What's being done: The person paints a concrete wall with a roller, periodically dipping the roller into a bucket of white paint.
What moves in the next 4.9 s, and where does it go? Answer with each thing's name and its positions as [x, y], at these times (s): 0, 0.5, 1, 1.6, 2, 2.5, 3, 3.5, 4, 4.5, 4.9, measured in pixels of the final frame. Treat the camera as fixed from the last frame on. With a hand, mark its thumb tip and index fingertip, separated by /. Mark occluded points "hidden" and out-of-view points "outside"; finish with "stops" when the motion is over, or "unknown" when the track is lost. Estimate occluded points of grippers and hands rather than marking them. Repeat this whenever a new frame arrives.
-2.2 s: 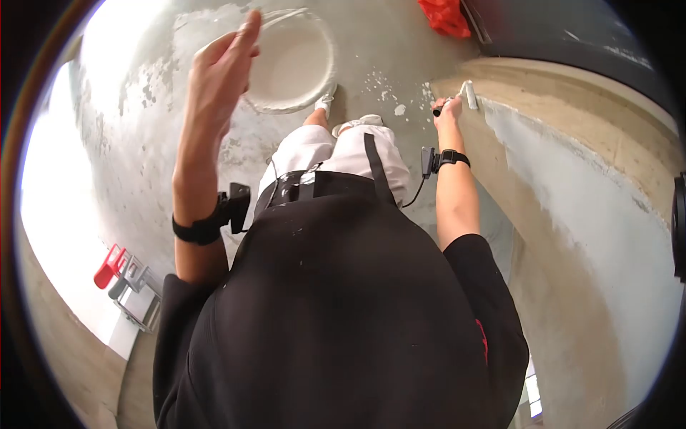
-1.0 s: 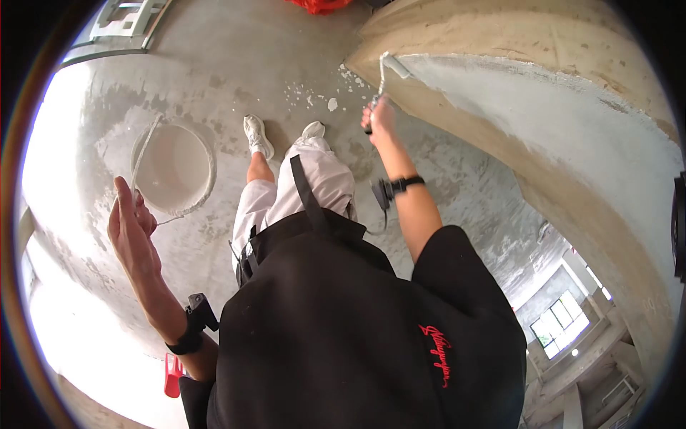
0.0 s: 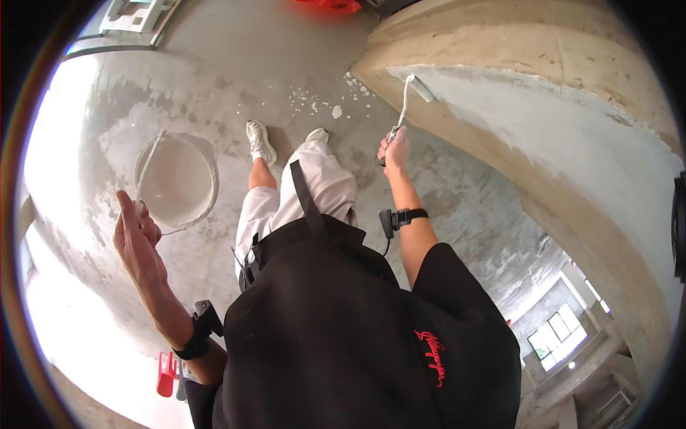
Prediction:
small paint roller: [405, 101] [422, 116] [497, 183] [572, 255] [624, 319] [576, 220] [464, 157] hidden [599, 191] [435, 118] [429, 121]
white paint bucket: [176, 180] [195, 172] [194, 198] [225, 218] [248, 195] [271, 202] [249, 183] [257, 194] [294, 196] [295, 202] [288, 194]
left hand: [121, 189]/[139, 223] [130, 175]/[151, 206] [124, 183]/[148, 215] [133, 190]/[168, 219] [157, 150]/[183, 185] [220, 116]/[215, 168] [184, 100]/[184, 154] [201, 116]/[199, 161] [265, 124]/[244, 168] [275, 136]/[245, 182] [261, 132]/[235, 173]
right hand: [405, 127]/[390, 138] [421, 143]/[402, 155] [487, 219]/[459, 230] [518, 275]/[513, 266] [587, 319]/[589, 308] [532, 248]/[507, 240] [439, 187]/[419, 190] [623, 326]/[604, 312] [542, 230]/[516, 222] [408, 150]/[390, 154] [407, 154]/[383, 156]

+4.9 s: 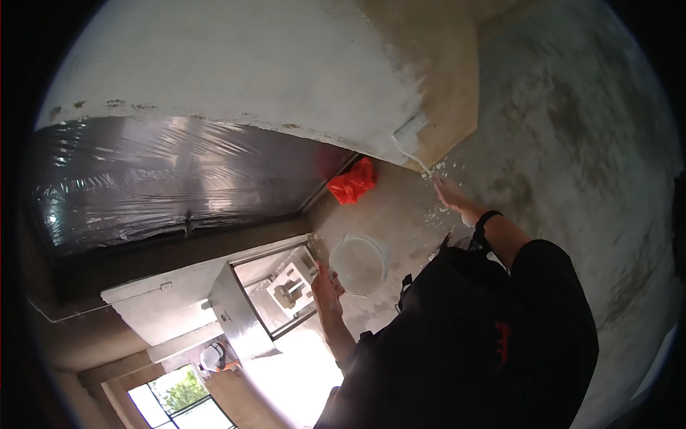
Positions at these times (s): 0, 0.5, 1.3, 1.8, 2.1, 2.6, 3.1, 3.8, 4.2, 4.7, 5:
small paint roller: [409, 157] [351, 110] [141, 57] [337, 122] [388, 154] [412, 170] [388, 156] [232, 9] hidden [331, 89] [375, 144]
white paint bucket: [357, 265] [355, 269] [354, 267] [357, 264] [356, 264] [357, 270] [350, 268] [346, 265] [342, 267] [341, 261] [345, 260]
left hand: [318, 261]/[334, 274] [319, 263]/[335, 275] [320, 256]/[336, 269] [325, 253]/[341, 267] [326, 255]/[341, 269] [326, 266]/[340, 277] [331, 259]/[342, 273] [324, 249]/[340, 262] [319, 250]/[332, 261] stops
right hand: [433, 175]/[436, 192] [394, 139]/[399, 155] [201, 63]/[240, 85] [379, 148]/[385, 165] [417, 175]/[424, 191] [424, 177]/[428, 189] [414, 176]/[422, 199] [304, 44]/[320, 88] [157, 10]/[201, 41] [377, 126]/[384, 150] [405, 169]/[409, 189]

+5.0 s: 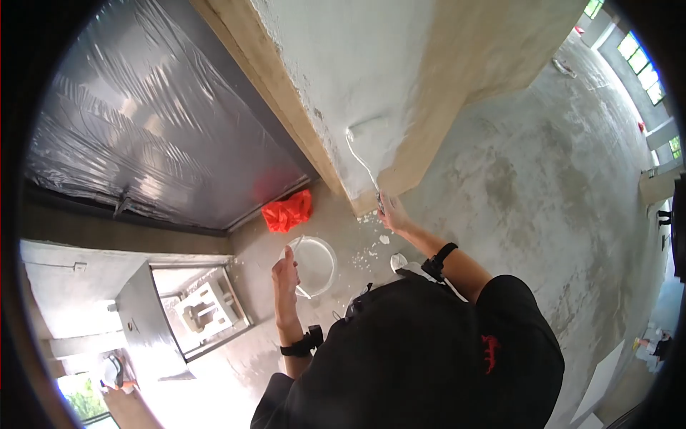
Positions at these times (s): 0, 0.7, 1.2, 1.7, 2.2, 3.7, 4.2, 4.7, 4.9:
small paint roller: [361, 162] [363, 201] [366, 182] [359, 213] [345, 204] [357, 289] [433, 257] [474, 195] [473, 142]
white paint bucket: [309, 266] [308, 272] [303, 283] [300, 282] [297, 285] [340, 278] [407, 251] [429, 232] [417, 235]
left hand: [286, 246]/[296, 266] [286, 263]/[298, 282] [285, 272]/[297, 289] [289, 274]/[300, 294] [286, 276]/[296, 298] [324, 257]/[338, 278] [382, 228]/[391, 250] [400, 206]/[410, 225] [388, 213]/[399, 231]
right hand: [384, 189]/[381, 208] [374, 210]/[377, 225] [385, 197]/[392, 217] [371, 217]/[376, 230] [360, 210]/[364, 224] [396, 288]/[390, 281] [476, 247]/[478, 254] [502, 209]/[510, 225] [497, 165]/[500, 186]

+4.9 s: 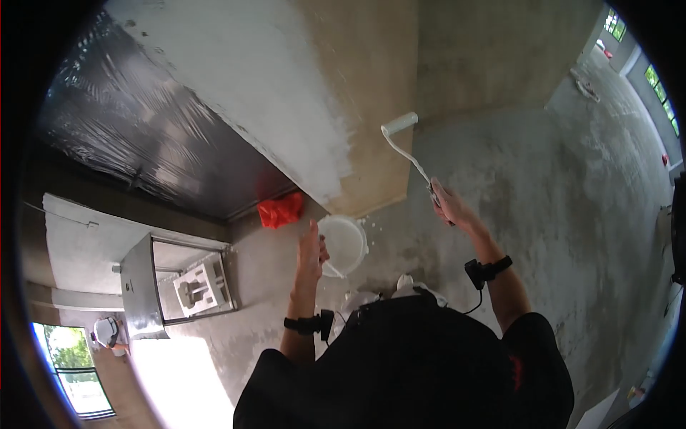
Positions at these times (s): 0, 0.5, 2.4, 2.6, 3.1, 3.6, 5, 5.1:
small paint roller: [407, 156] [311, 45] [191, 27] [224, 59] [287, 133] [223, 55] hidden outside
white paint bucket: [339, 245] [295, 279] [259, 276] [256, 276] [260, 283] [262, 285] [270, 276] [273, 275]
left hand: [310, 220]/[322, 238] [272, 253]/[285, 269] [230, 257]/[247, 269] [230, 259]/[246, 271] [233, 263]/[250, 275] [236, 266]/[253, 277] [251, 268]/[253, 260] [255, 269]/[256, 260]
right hand: [435, 181]/[439, 204] [347, 91]/[350, 118] [215, 61]/[227, 87] [247, 97]/[257, 123] [301, 165]/[306, 185] [251, 90]/[261, 120] outside/[187, 17] [196, 10]/[209, 43]

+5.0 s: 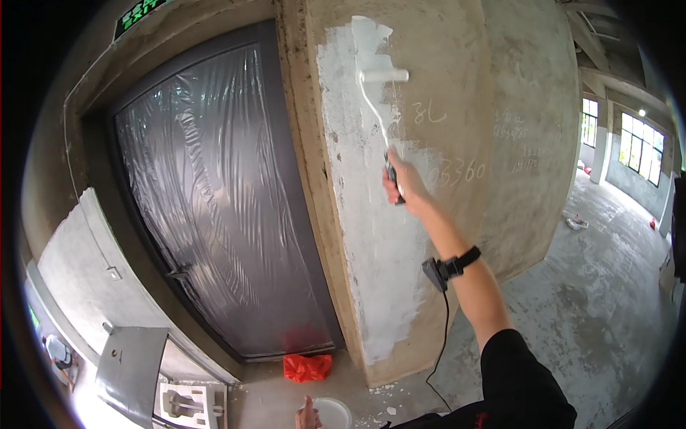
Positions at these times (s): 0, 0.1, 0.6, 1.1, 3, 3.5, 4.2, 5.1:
small paint roller: [376, 114] [377, 137] [390, 265] [389, 306] [379, 206] [395, 301] [394, 237] [388, 50]
left hand: [311, 404]/[309, 398] [313, 406]/[310, 400] [310, 394]/[319, 409] [310, 395]/[319, 410] unknown
right hand: [392, 148]/[390, 177] [395, 176]/[393, 205] [403, 294]/[402, 316] [402, 332]/[401, 347] [398, 244]/[396, 268] [408, 325]/[408, 342] [407, 268]/[403, 290] [399, 78]/[397, 104]

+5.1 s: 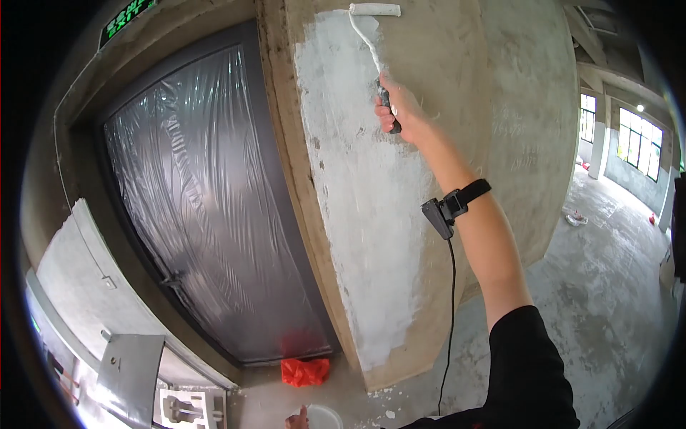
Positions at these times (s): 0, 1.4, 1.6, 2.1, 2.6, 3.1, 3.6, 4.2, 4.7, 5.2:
small paint roller: [370, 45] [396, 303] [398, 319] [386, 349] [373, 284] [352, 178] [328, 64] [331, 140] [356, 291] [372, 349]
white paint bucket: [320, 419] [332, 423] [332, 424] outside outside outside [308, 425] [309, 421] outside outside
left hand: [304, 399]/[311, 410] [316, 405]/[321, 419] [318, 408]/[321, 423] [319, 416]/outside [312, 417]/outside [305, 414]/[307, 427] [298, 400]/[301, 413] [301, 397]/[304, 413] [303, 423]/outside [299, 424]/outside
right hand: [383, 76]/[382, 104] [410, 329]/[410, 347] [412, 342]/[413, 360] [400, 368]/[403, 383] [385, 316]/[386, 334] [367, 216]/[368, 245] [343, 96]/[343, 129] [348, 183]/[348, 217] [369, 319]/[369, 342] [382, 368]/[386, 385]

